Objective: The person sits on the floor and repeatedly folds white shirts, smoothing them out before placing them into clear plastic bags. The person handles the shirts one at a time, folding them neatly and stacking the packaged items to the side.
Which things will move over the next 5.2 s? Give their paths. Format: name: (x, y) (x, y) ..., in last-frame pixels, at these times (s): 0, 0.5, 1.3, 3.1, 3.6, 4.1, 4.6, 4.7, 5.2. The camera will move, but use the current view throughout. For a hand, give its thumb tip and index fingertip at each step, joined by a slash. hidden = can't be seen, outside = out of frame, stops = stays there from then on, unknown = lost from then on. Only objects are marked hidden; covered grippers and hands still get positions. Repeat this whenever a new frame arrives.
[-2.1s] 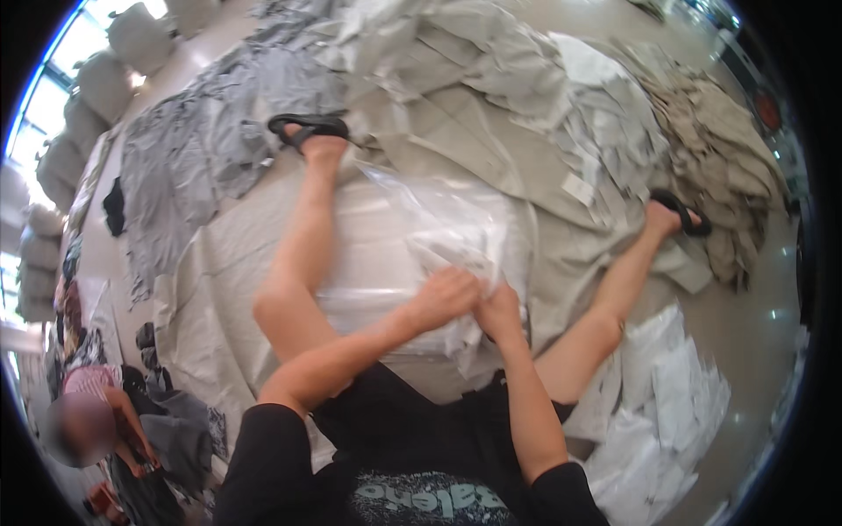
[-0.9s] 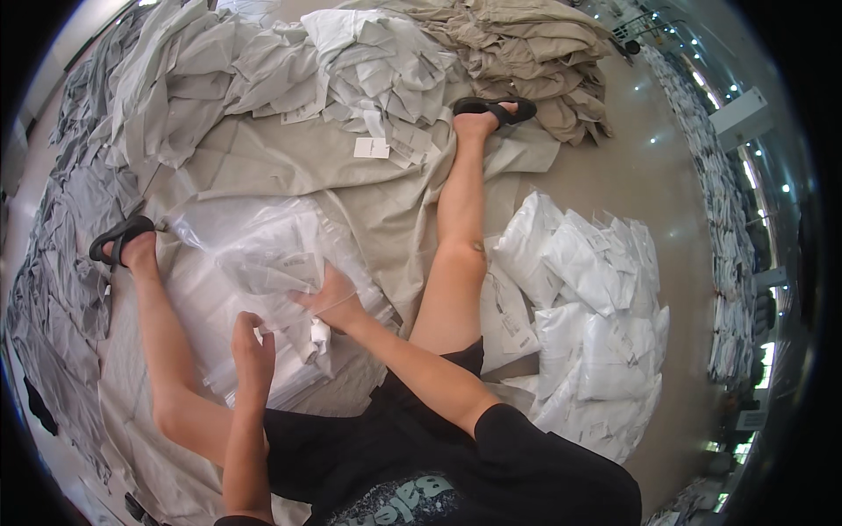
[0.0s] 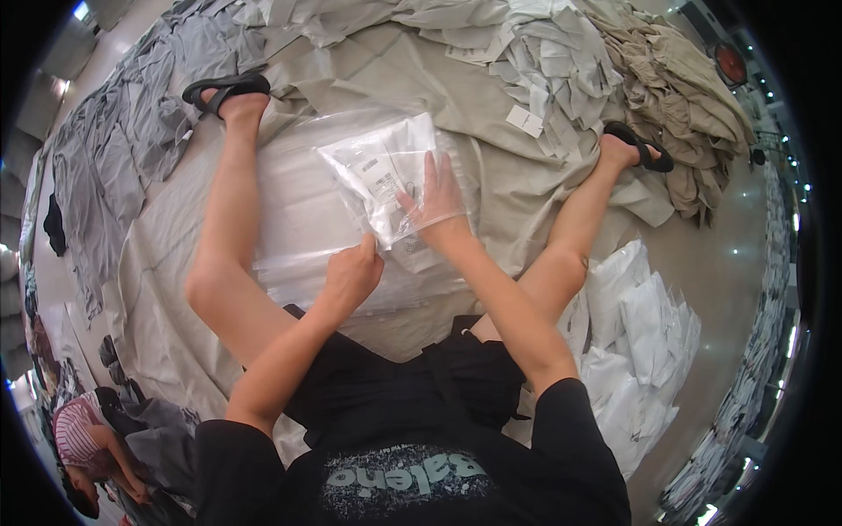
white shirt with hang tag: (388, 181) (388, 188) (400, 203) (362, 190) (364, 176) (392, 215) (392, 200) (398, 212) (539, 254)
clear plastic zip bag: (384, 181) (388, 192) (400, 206) (340, 166) (367, 170) (392, 219) (391, 203) (397, 214) (538, 261)
left hand: (374, 254)/(368, 250) (370, 274)/(364, 269) (367, 272)/(365, 266) (451, 156)/(447, 144) (315, 125)/(312, 116) (324, 289)/(322, 276) (358, 181)/(350, 185) (352, 176)/(352, 175) (373, 165)/(374, 158)
right hand: (405, 196)/(431, 155) (380, 257)/(372, 225) (472, 223)/(467, 214) (463, 155)/(464, 149) (478, 135)/(477, 132) (457, 198)/(452, 179) (368, 200)/(380, 165) (384, 185)/(407, 152) (569, 271)/(556, 256)

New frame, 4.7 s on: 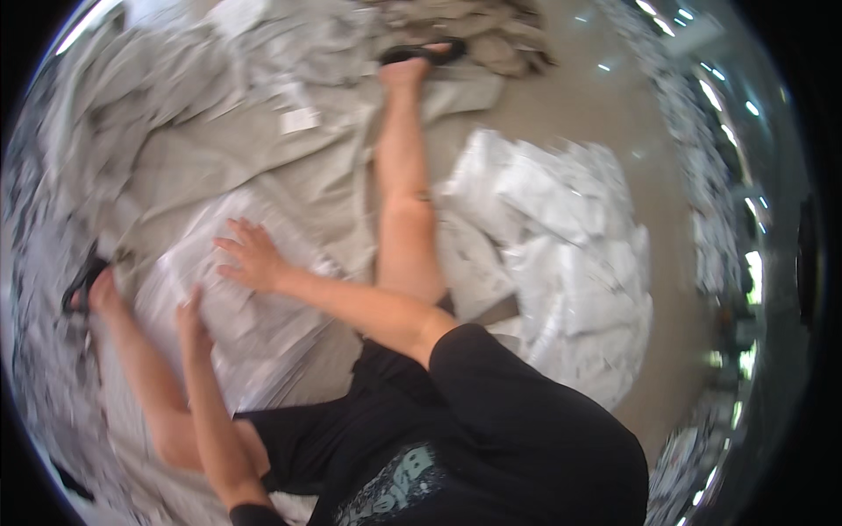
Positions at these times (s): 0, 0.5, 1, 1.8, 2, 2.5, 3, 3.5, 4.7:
white shirt with hang tag: (253, 283) (356, 240) hidden hidden hidden hidden hidden hidden hidden
clear plastic zip bag: (253, 285) (359, 246) hidden hidden hidden hidden hidden hidden hidden
white collared shirt with logo: hidden hidden hidden (208, 10) (116, 72) (163, 265) (112, 306) (115, 269) (227, 242)
left hand: (201, 283)/(204, 280) (204, 265)/(206, 256) (276, 298)/(260, 271) (238, 274)/(223, 260) (185, 169)/(150, 171) (69, 187)/(76, 166) unknown
right hand: (227, 271)/(224, 231) (396, 230)/(384, 223) (343, 164)/(336, 151) outside (118, 23)/(124, 34) (131, 138)/(172, 95) (154, 194)/(168, 164) (236, 67)/(221, 48) (357, 154)/(351, 147)

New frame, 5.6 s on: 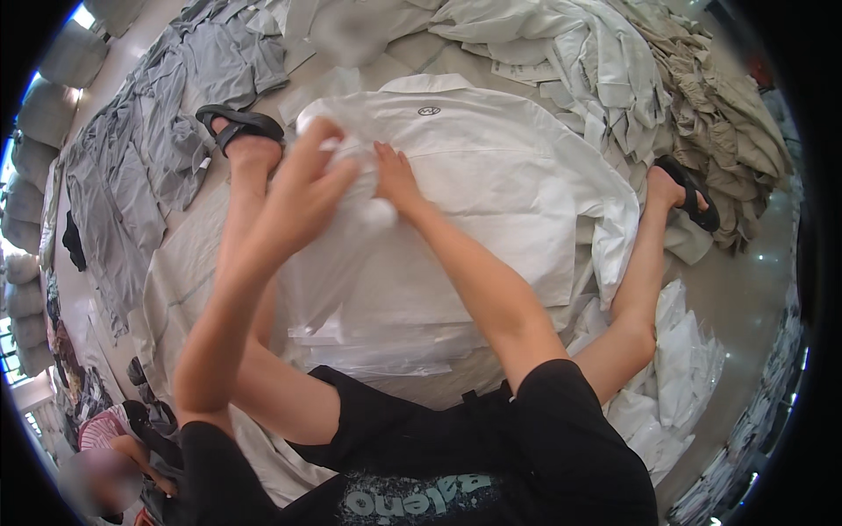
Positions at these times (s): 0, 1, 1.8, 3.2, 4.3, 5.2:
white collared shirt with logo: (441, 204) (470, 202) (472, 207) (438, 208) (403, 219) (417, 244)
left hand: (357, 166)/(348, 145) (408, 162)/(406, 132) (383, 136)/(380, 119) (431, 295)/(429, 283) (316, 268)/(297, 252) (435, 327)/(409, 288)
right hand: (362, 178)/(364, 153) (493, 264)/(514, 247) (448, 306)/(459, 291) (375, 192)/(381, 186) (402, 198)/(410, 167) (415, 194)/(418, 162)

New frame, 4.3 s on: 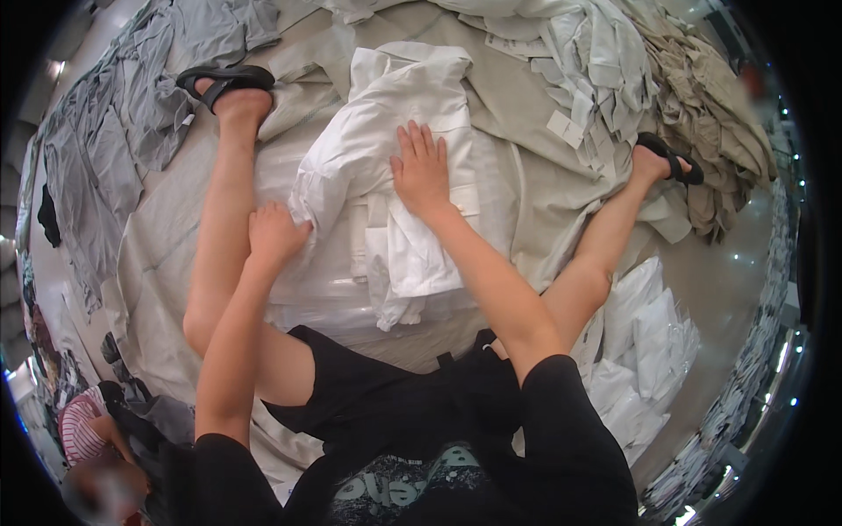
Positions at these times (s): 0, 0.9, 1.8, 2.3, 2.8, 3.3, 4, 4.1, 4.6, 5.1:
white collared shirt with logo: (395, 178) (410, 200) (419, 184) (408, 230) (425, 241) (418, 235) (416, 243) (411, 243) (423, 246) (429, 244)
left hand: (302, 223)/(283, 207) (424, 285)/(401, 243) (432, 222)/(432, 187) (410, 217)/(412, 204) (343, 196)/(340, 179) (342, 186)/(317, 186) (378, 210)/(349, 203) (387, 223)/(358, 208) (398, 236)/(366, 218) (415, 250)/(380, 223)
right hand: (395, 157)/(406, 128) (410, 152)/(416, 122) (451, 64)/(451, 75) (497, 257)/(479, 256) (423, 211)/(437, 175) (380, 201)/(399, 171) (415, 227)/(414, 228) (408, 237)/(413, 233) (462, 227)/(476, 212) (449, 246)/(471, 217)

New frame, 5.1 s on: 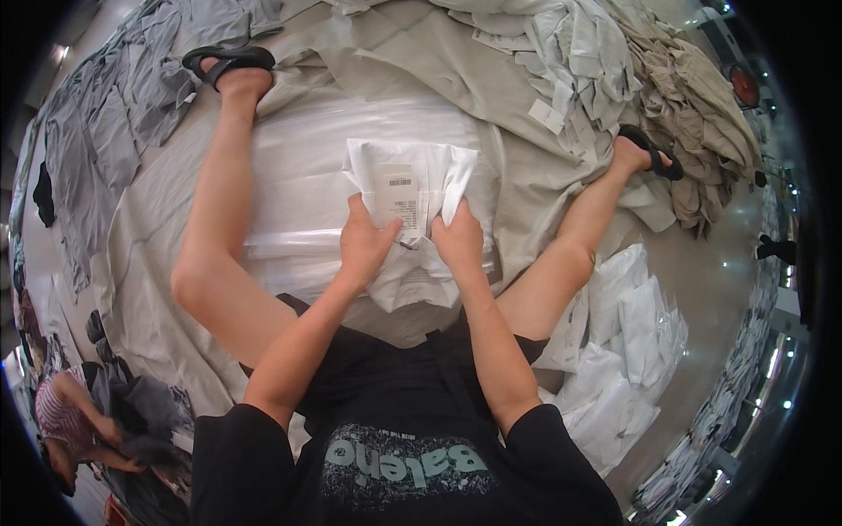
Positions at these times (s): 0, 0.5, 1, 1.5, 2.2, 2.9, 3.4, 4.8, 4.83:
white collared shirt with logo: (412, 217) (412, 185) (492, 214) (470, 245) (455, 252) (419, 292) (449, 265) (449, 236) (446, 235)
clear plastic zip bag: hidden (353, 195) (351, 202) (360, 196) (351, 196) (372, 183) (343, 190) (358, 184) (355, 184)
left hand: (398, 221)/(365, 196) (434, 257)/(412, 214) (340, 250)/(341, 238) (384, 254)/(382, 256) (349, 222)/(350, 215) (349, 222)/(358, 211) (391, 233)/(397, 221) (385, 254)/(383, 243) (388, 257)/(387, 246)
right hand: (432, 219)/(453, 193) (395, 212)/(440, 177) (497, 209)/(489, 196) (497, 252)/(472, 235) (471, 263)/(460, 227) (439, 307)/(422, 268) (441, 266)/(466, 234) (454, 209)/(440, 204) (452, 207)/(438, 204)

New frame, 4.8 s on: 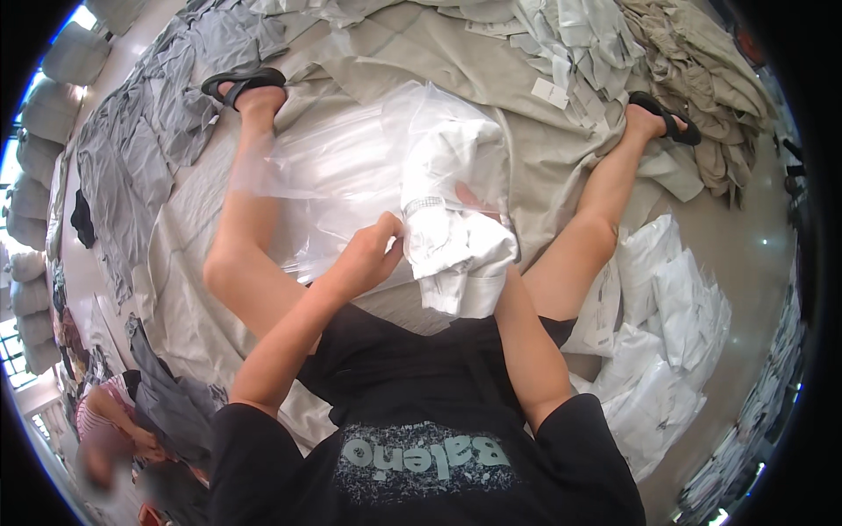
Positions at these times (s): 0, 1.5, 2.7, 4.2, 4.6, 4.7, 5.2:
white collared shirt with logo: (455, 217) (420, 161) (419, 180) (364, 126) (395, 143) (383, 159) (398, 160)
clear plastic zip bag: (362, 178) (415, 165) (419, 177) (356, 119) (387, 134) (360, 143) (394, 153)
left hand: (399, 243)/(396, 232) (412, 253)/(407, 248) (405, 259)/(400, 256) (227, 97)/(231, 97) (380, 85)/(379, 63) (459, 95)/(460, 83) (356, 108)/(353, 103)
right hand: (456, 189)/(445, 188) (390, 215)/(374, 189) (447, 234)/(465, 192) (466, 51)/(474, 49) (474, 87)/(469, 82) (480, 92)/(476, 87) (505, 101)/(502, 97)

